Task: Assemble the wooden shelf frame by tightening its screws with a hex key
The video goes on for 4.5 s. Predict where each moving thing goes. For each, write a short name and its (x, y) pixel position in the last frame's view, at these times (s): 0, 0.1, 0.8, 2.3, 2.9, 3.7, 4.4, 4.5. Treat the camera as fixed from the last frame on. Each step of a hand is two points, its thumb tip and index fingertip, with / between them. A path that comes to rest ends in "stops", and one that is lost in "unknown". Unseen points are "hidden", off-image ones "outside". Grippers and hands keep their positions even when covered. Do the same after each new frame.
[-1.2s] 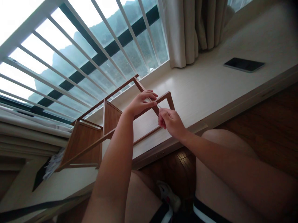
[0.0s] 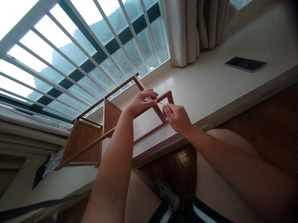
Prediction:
small silver hex key: (161, 104) (161, 104) (161, 104) (161, 108) (161, 106) (159, 108) (155, 113) (156, 112)
right hand: (164, 106)/(165, 116) (164, 107)/(162, 114) (165, 107)/(158, 101) (164, 111)/(156, 105) (164, 110)/(157, 103) (160, 109)/(155, 120) (160, 113)/(157, 118) (160, 112)/(157, 117)

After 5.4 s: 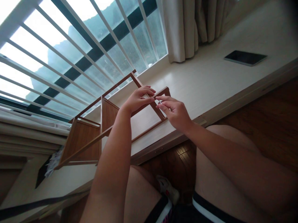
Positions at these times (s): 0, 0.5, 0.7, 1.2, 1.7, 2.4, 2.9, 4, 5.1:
right hand: (161, 105)/(156, 108) (159, 108)/(154, 108) (160, 108)/(154, 109) (159, 109)/(155, 110) (159, 110)/(156, 111) (161, 107)/(156, 109) (158, 110)/(155, 112) (161, 103)/(159, 114) (160, 104)/(160, 114)

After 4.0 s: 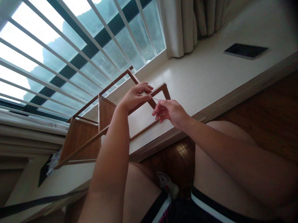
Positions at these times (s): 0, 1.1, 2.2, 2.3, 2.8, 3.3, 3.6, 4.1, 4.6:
right hand: (158, 100)/(156, 111) (157, 101)/(158, 112) (156, 102)/(158, 110) (156, 103)/(158, 111) (156, 102)/(148, 109) (157, 102)/(148, 110) stops

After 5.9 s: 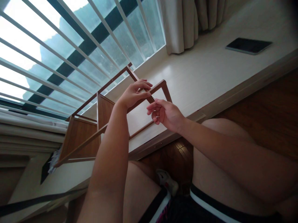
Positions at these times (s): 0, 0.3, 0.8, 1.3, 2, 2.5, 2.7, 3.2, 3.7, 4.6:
right hand: (156, 100)/(149, 109) (154, 101)/(147, 111) (153, 101)/(148, 112) (153, 101)/(152, 114) (154, 101)/(155, 114) (155, 100)/(156, 113) (154, 101)/(156, 114) (154, 101)/(160, 111) (155, 101)/(161, 109) (151, 104)/(156, 109)

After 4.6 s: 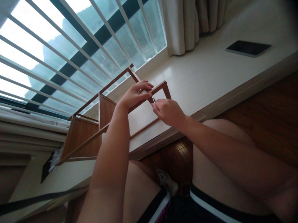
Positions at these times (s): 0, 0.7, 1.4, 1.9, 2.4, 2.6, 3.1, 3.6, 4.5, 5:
right hand: (152, 104)/(157, 110) (151, 102)/(153, 113) (155, 102)/(161, 113) (153, 102)/(159, 111) (155, 100)/(158, 107) (153, 102)/(157, 107) (152, 101)/(157, 112) (155, 98)/(153, 107) (152, 98)/(156, 114) (150, 100)/(157, 115)

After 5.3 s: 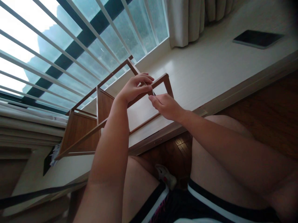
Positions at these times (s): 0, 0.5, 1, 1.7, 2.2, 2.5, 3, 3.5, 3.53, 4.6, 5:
right hand: (148, 96)/(158, 109) (158, 85)/(157, 102) (158, 88)/(155, 104) (157, 86)/(155, 105) (149, 93)/(157, 108) (152, 96)/(158, 106) (152, 88)/(156, 105) (157, 86)/(158, 105) (157, 85)/(158, 105) (151, 90)/(158, 106) (151, 95)/(158, 106)

